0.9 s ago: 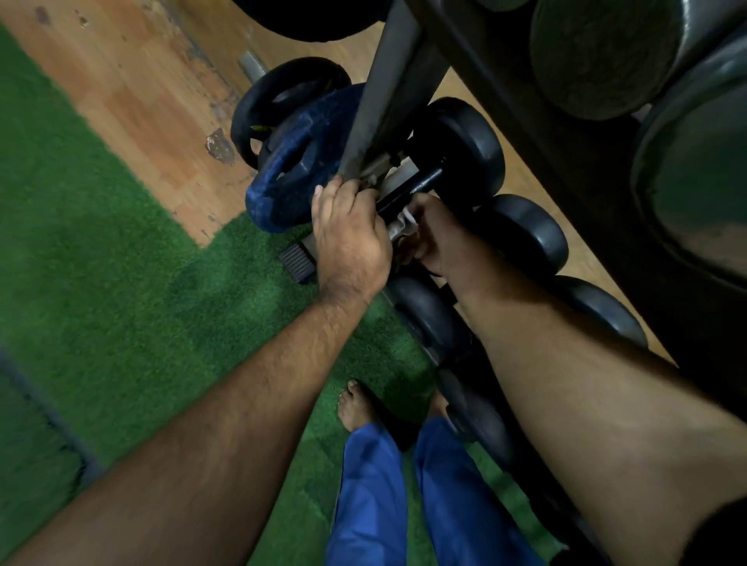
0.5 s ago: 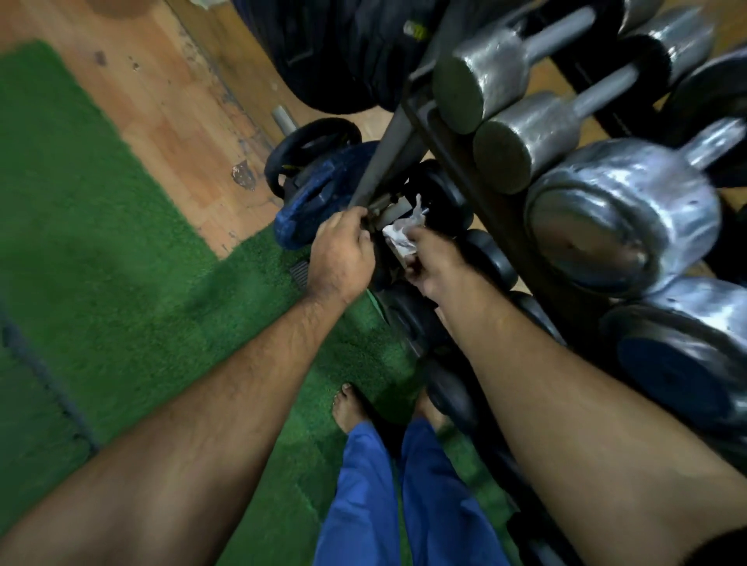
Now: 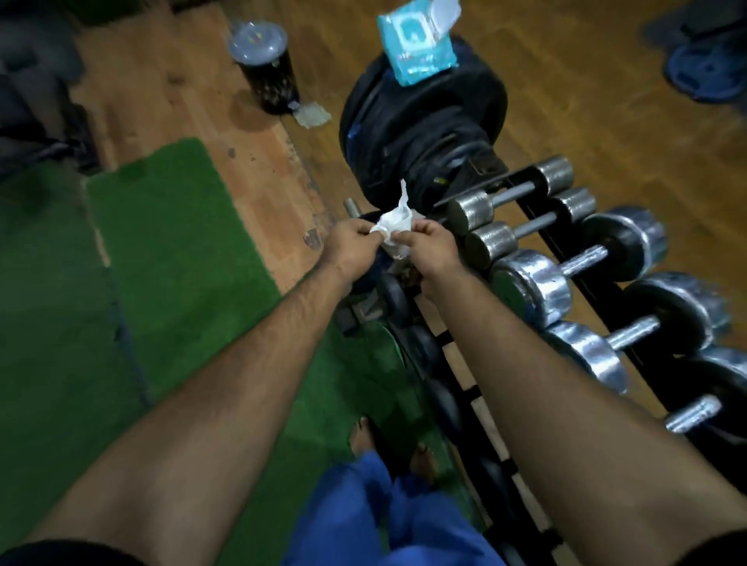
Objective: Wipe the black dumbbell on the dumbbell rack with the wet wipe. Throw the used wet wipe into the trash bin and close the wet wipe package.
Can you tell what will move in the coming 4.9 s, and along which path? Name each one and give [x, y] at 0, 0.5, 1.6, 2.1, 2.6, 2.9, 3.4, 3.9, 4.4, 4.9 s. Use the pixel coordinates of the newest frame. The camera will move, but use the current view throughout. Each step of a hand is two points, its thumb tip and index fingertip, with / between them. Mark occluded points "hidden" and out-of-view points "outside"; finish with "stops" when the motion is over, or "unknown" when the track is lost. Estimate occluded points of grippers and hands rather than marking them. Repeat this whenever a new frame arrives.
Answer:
white wet wipe: [397, 219] [276, 130] outside outside outside outside outside outside outside hidden
gray round trash bin lid: [258, 43] [258, 43] [258, 43] [258, 43] [258, 43] [258, 43] [258, 43] [258, 43] [243, 34] [246, 28]
left hand: [382, 235]/[387, 245] [255, 131]/[246, 127] outside outside outside outside outside outside outside outside
right hand: [391, 241]/[395, 236] [279, 141]/[292, 141] outside outside outside outside outside outside outside outside

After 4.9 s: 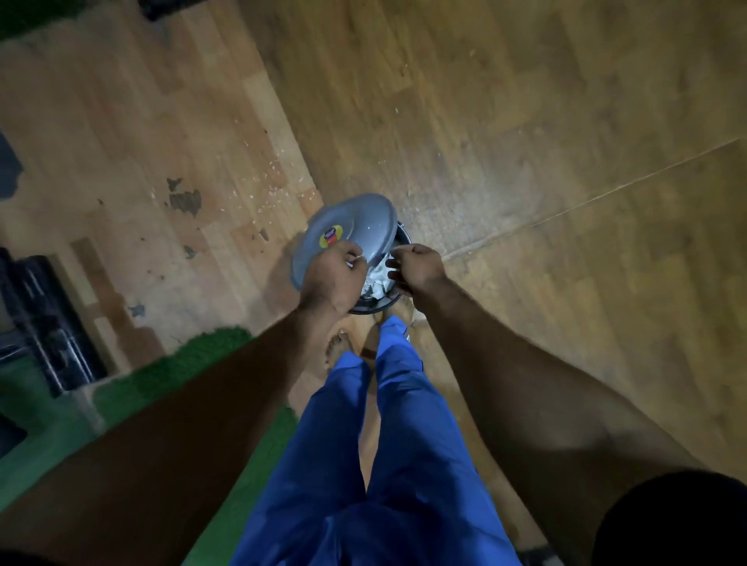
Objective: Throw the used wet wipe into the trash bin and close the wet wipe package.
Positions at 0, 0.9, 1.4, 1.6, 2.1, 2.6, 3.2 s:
gray round trash bin lid: [343, 237] [364, 261] stops
left hand: [359, 258]/[359, 255] outside unknown
right hand: [395, 256]/[392, 255] outside unknown

